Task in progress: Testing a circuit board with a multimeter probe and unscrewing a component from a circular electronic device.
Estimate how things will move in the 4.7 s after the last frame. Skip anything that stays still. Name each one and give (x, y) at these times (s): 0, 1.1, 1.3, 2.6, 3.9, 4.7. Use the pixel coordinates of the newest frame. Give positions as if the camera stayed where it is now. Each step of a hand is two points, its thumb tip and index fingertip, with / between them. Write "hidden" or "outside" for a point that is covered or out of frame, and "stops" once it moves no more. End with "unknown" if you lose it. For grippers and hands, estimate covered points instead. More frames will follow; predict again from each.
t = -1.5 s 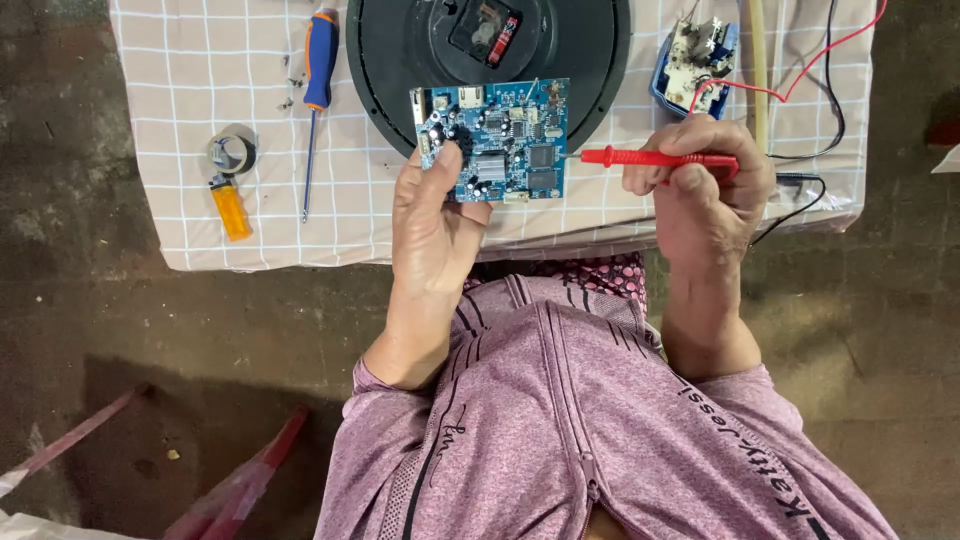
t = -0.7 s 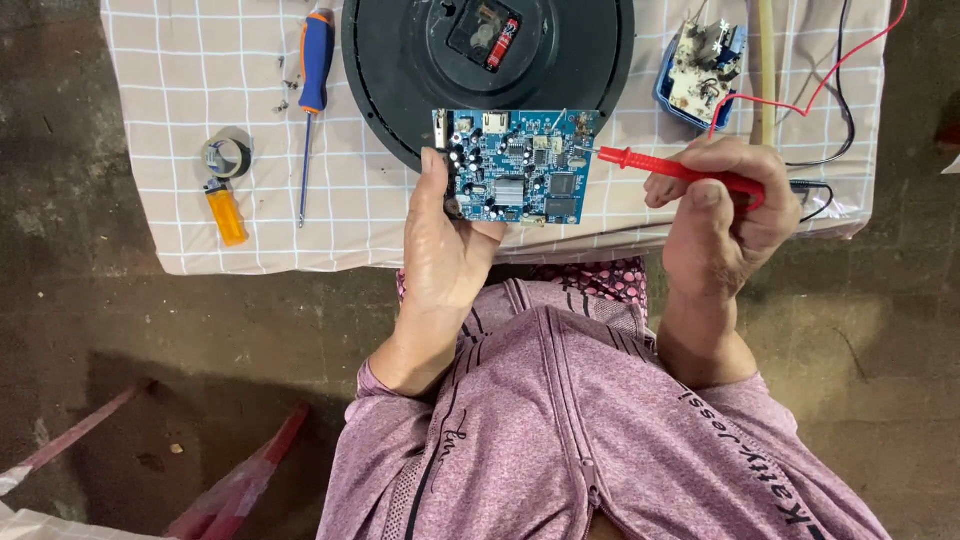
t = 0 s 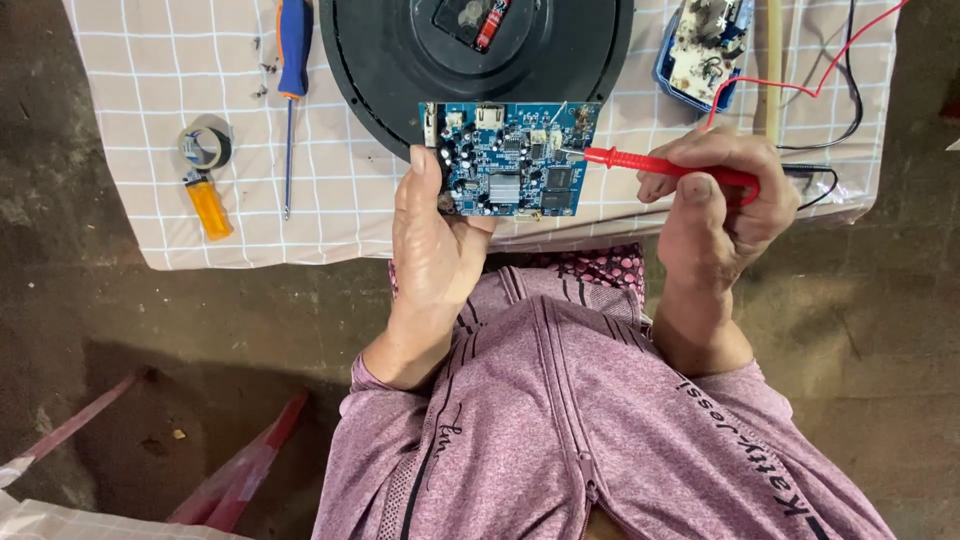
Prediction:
red multimeter probe: (665, 166) (648, 186) (647, 188) (636, 190) (622, 189) (621, 192)
left hand: (418, 155)/(467, 144) (430, 165)/(468, 161) (431, 165)/(468, 161) (422, 156)/(454, 164) (423, 164)/(454, 182) (409, 163)/(451, 151)
right hand: (692, 176)/(683, 159) (678, 202)/(668, 184) (675, 205)/(664, 188) (662, 204)/(654, 189) (650, 206)/(641, 186) (651, 206)/(645, 189)

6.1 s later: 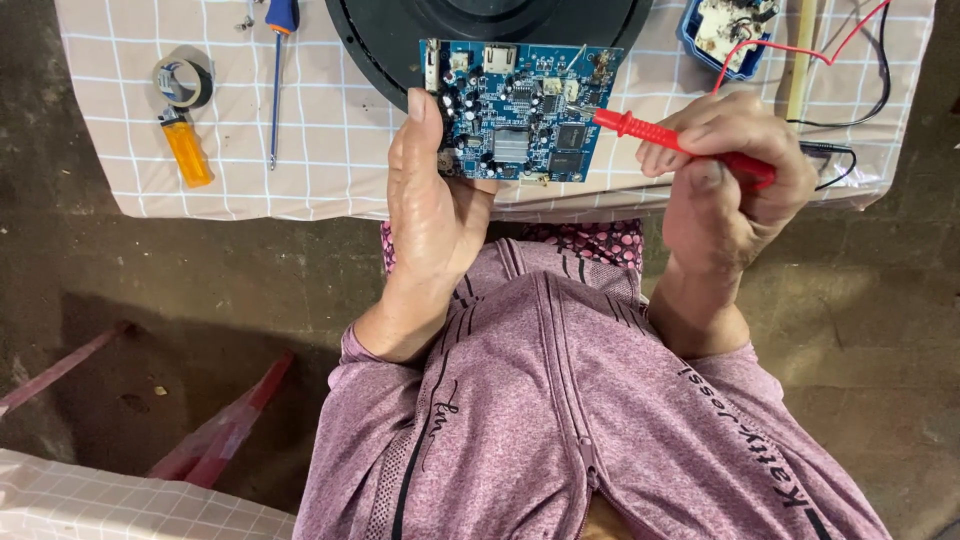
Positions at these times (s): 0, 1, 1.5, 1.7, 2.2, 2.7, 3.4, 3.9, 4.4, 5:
blue circuit board: (518, 111) (520, 110) (517, 110) (518, 110) (516, 113) (518, 115) (516, 115) (517, 114) (517, 107) (508, 90)
red multimeter probe: (675, 141) (658, 147) (653, 147) (650, 145) (658, 151) (642, 158) (638, 161) (634, 160) (642, 161) (647, 150)
left hand: (420, 102)/(460, 115) (419, 100)/(455, 119) (413, 103)/(459, 104) (416, 102)/(454, 109) (415, 104)/(453, 110) (416, 109)/(452, 111) (414, 108)/(457, 110) (417, 106)/(451, 108) (412, 97)/(464, 75) (402, 78)/(458, 41)
right hand: (698, 161)/(687, 151) (678, 166)/(665, 142) (674, 161)/(665, 141) (672, 159)/(660, 136) (682, 164)/(669, 144) (662, 166)/(647, 152) (659, 170)/(649, 154) (656, 167)/(641, 154) (665, 169)/(652, 150) (672, 164)/(666, 144)

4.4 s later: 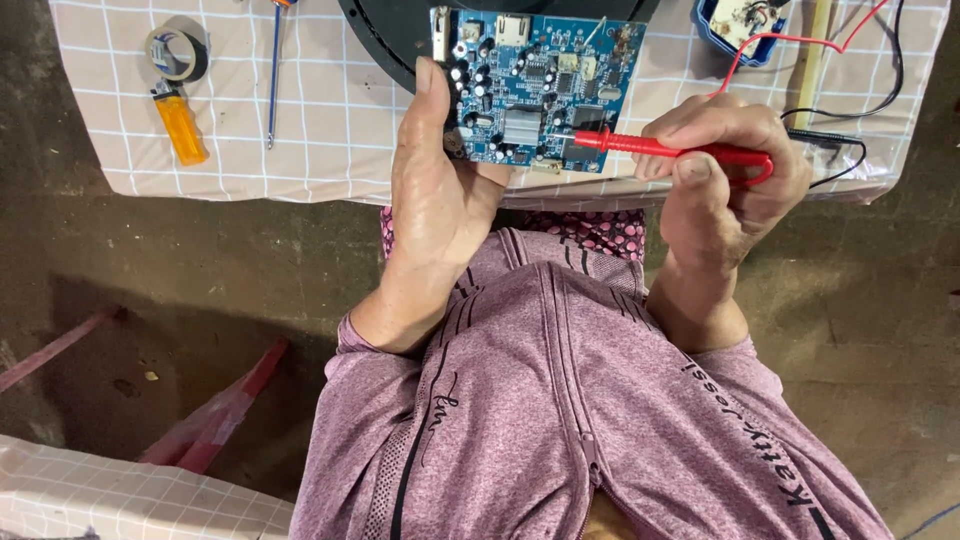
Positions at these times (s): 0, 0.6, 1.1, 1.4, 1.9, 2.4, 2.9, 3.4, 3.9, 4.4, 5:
blue circuit board: (533, 90) (517, 72) (508, 73) (498, 70) (494, 76) (512, 81) (520, 82) (528, 78) (517, 71) (417, 59) outside
red multimeter probe: (663, 148) (669, 137) (655, 137) (646, 137) (636, 136) (640, 136) (639, 134) (644, 137) (619, 132) outside (703, 48)
left hand: (424, 76)/(477, 55) (413, 56)/(472, 18) (460, 101)/(431, 64) (458, 99)/(432, 70) (467, 102)/(445, 53) (471, 115)/(433, 62) (478, 114)/(437, 56) (488, 103)/(456, 43) (469, 102)/(454, 68) (339, 94)/(333, 50) outside
right hand: (689, 157)/(674, 137) (697, 151)/(689, 131) (683, 146)/(678, 122) (668, 144)/(670, 127) (659, 138)/(653, 122) (663, 130)/(656, 120) (657, 127)/(654, 119) (661, 138)/(666, 126) (634, 138)/(628, 124) (787, 11)/outside (730, 28)/outside

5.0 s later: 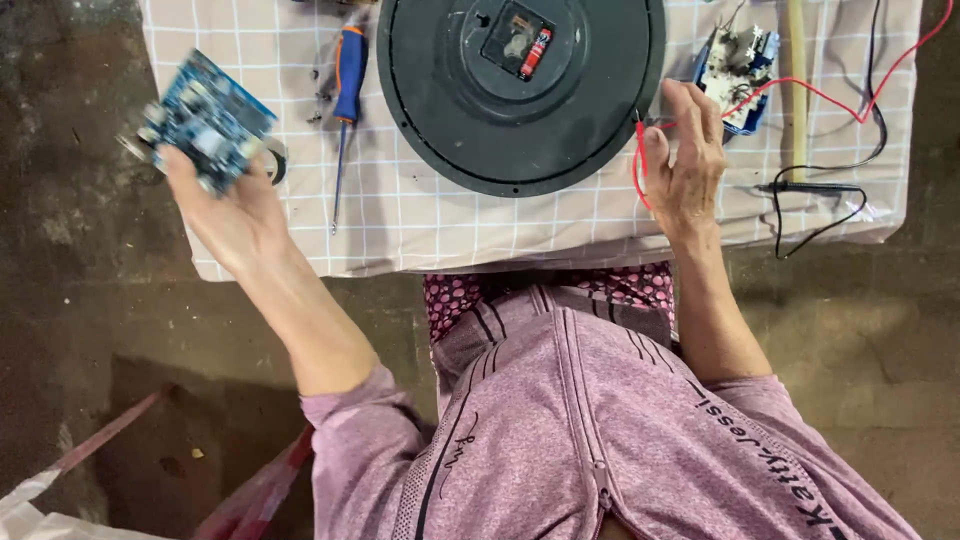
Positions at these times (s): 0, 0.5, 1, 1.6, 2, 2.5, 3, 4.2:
blue circuit board: (204, 123) (191, 84) (233, 93) (195, 172) stops
red multimeter probe: (641, 147) (578, 155) (578, 155) (587, 158) (610, 161) (582, 158) stops
blue and orange screwdriver: (348, 102) (348, 102) (348, 102) (286, 105) (307, 130) (313, 224) (466, 210) (478, 241)
left hand: (166, 154)/(172, 121) (161, 105)/(166, 105) (203, 117)/(178, 126) (347, 143)/(315, 123) (334, 142)/(309, 125) (397, 175)/(373, 150) (505, 218)/(493, 176) (499, 248)/(499, 198)
right hand: (657, 130)/(667, 85) (619, 147)/(621, 111) (608, 144)/(603, 111) (578, 166)/(606, 159) (602, 161)/(611, 166) (585, 139)/(585, 117) (473, 218)/(474, 160) (507, 238)/(477, 214)

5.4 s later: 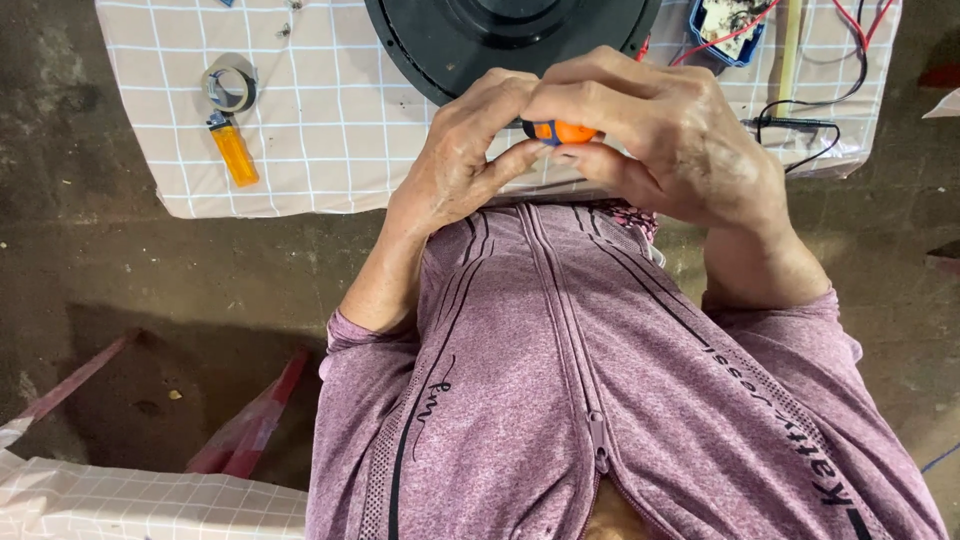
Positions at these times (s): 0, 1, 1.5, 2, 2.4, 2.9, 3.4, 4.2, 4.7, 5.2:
blue and orange screwdriver: (550, 131) (539, 119) (535, 137) (537, 128) (543, 125) (533, 138) (536, 121) (526, 133) stops
left hand: (545, 147)/(544, 92) (546, 136)/(547, 95) (540, 140)/(551, 102) (541, 138)/(545, 98) (541, 141)/(551, 97) (537, 149)/(534, 104) (536, 141)/(533, 97) (527, 141)/(544, 95) (530, 140)/(550, 113) (533, 146)/(551, 112)
right hand: (566, 134)/(527, 105) (551, 145)/(530, 94) (558, 144)/(522, 119) (561, 136)/(528, 113) (552, 158)/(546, 93) (518, 151)/(495, 109) (531, 143)/(526, 88) (554, 151)/(516, 108) (543, 141)/(515, 114) (539, 142)/(514, 100)

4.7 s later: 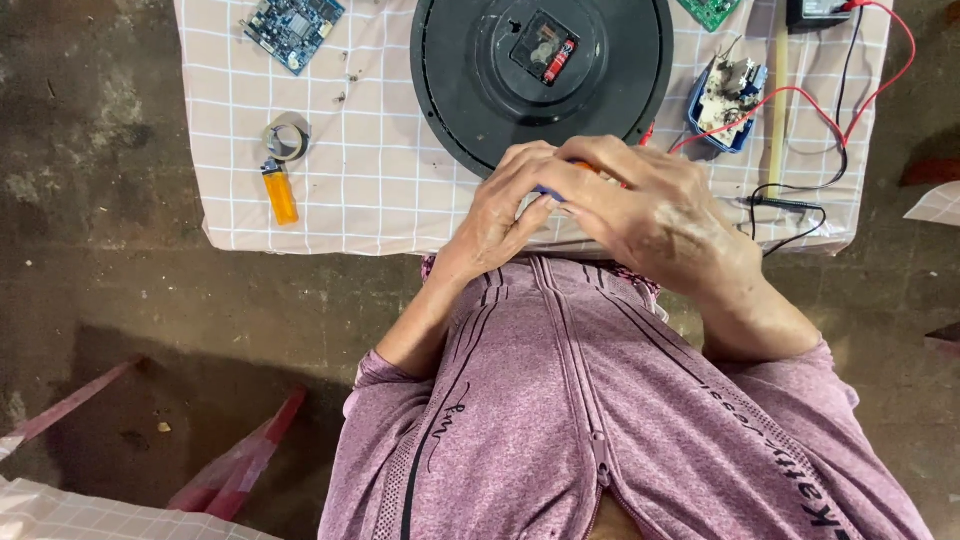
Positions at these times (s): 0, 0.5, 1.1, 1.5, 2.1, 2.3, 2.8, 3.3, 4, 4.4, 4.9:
blue and orange screwdriver: (554, 191) (552, 189) (547, 181) (548, 177) (552, 166) (562, 173) (564, 177) (552, 171) (551, 184) stops
left hand: (553, 199)/(571, 177) (555, 204)/(572, 177) (549, 202)/(563, 164) (561, 194)/(563, 155) (556, 189)/(560, 149) (554, 201)/(570, 158) (558, 201)/(566, 157) (549, 195)/(556, 153) (558, 193)/(567, 164) (554, 199)/(567, 169) (559, 192)/(565, 161)
right hand: (566, 199)/(543, 176) (563, 200)/(544, 164) (533, 199)/(530, 154) (545, 193)/(536, 148) (541, 168)/(550, 145) (531, 196)/(562, 144) (532, 194)/(569, 152) (536, 193)/(551, 140) (566, 170)/(546, 165) (598, 175)/(540, 161) (591, 174)/(538, 157)

